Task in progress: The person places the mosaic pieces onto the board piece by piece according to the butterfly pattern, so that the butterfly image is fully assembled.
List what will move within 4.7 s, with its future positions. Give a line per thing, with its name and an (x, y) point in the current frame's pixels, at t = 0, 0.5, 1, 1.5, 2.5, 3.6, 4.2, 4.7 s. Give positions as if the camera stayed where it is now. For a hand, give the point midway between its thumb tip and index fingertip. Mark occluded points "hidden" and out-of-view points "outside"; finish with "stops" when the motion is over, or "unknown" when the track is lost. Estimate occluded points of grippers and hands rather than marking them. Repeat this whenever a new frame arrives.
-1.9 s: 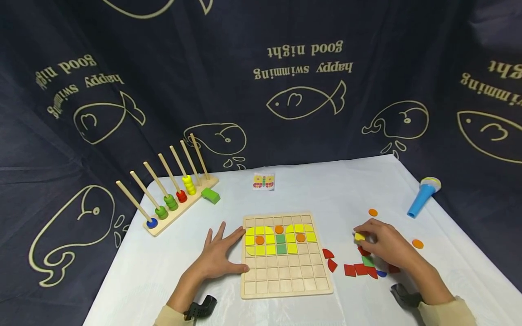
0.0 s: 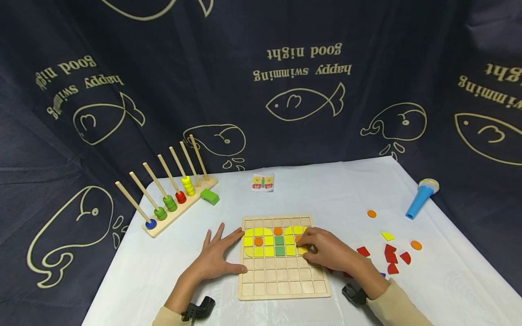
yellow quarter-circle tile: (388, 236) (388, 236) (388, 236) (385, 237) (380, 237) (351, 242) (322, 248) (312, 249)
right hand: (301, 252) (300, 252) (326, 237) (367, 231) (382, 240) (349, 246) (320, 252) (313, 253)

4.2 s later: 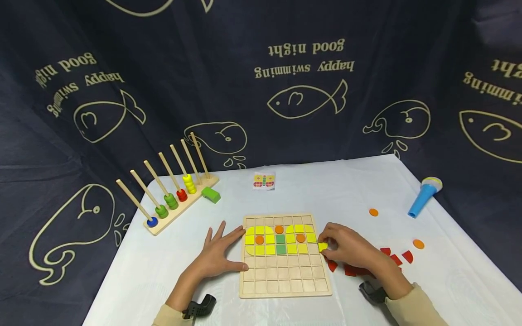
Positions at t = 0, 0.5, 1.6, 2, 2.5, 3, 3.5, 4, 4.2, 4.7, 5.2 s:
red quarter-circle tile: (329, 253) (329, 253) (329, 253) (330, 251) (334, 248) (333, 247) (333, 247) (315, 249) (313, 249) (300, 248) (279, 252)
right hand: (322, 250) (315, 251) (330, 254) (331, 252) (335, 251) (331, 251) (333, 252) (312, 252) (312, 252) (301, 252) (280, 256)

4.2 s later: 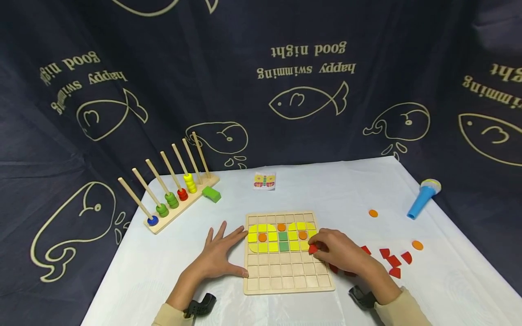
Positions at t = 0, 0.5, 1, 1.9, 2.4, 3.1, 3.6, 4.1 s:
red quarter-circle tile: (313, 249) (300, 248) (279, 251) (253, 257) stops
right hand: (312, 252) (301, 252) (280, 255) (254, 261) (252, 264) (282, 253) (319, 252) (353, 250)

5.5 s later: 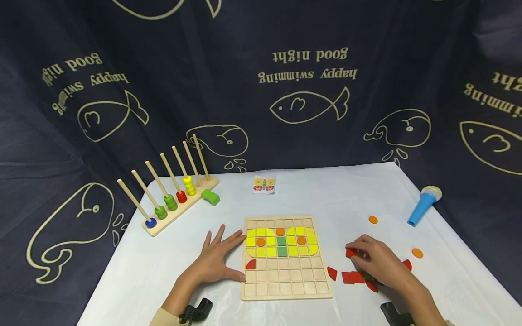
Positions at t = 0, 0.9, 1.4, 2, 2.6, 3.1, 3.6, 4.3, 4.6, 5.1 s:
red square tile: (352, 253) (304, 252) (281, 258) (262, 264) stops
red square tile: (348, 277) (348, 277) (348, 277) (348, 277) (348, 277) (348, 277) (348, 277) (337, 268) (322, 264) (300, 262)
right hand: (349, 255) (302, 253) (278, 262) (259, 268) (271, 266) (309, 267) (341, 282) (335, 272) (320, 268) (298, 264)

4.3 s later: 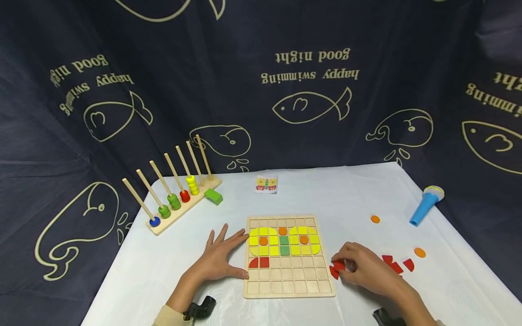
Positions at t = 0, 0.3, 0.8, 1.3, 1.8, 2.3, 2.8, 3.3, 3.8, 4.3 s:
red square tile: (339, 266) (324, 263) (303, 261) (281, 260) (275, 261) stops
right hand: (337, 270) (322, 266) (300, 263) (278, 263) (271, 266) (276, 264) (300, 262) (345, 266) (366, 268) (368, 268)

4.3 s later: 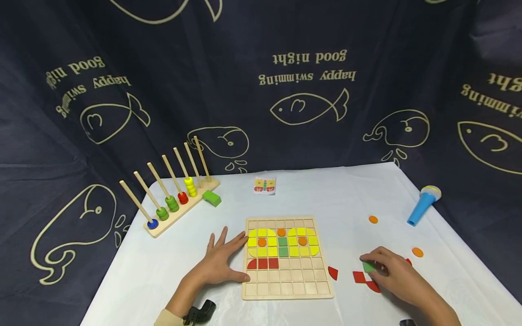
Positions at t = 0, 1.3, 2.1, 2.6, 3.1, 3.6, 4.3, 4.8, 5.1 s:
green square tile: (369, 266) (315, 261) (286, 262) stops
red square tile: (359, 277) (359, 277) (359, 277) (359, 277) (359, 276) (359, 275) (354, 272) (337, 269) (323, 265)
right hand: (366, 268) (314, 264) (284, 266) (285, 267) (313, 269) (352, 276) (354, 276) (337, 273) (322, 270)

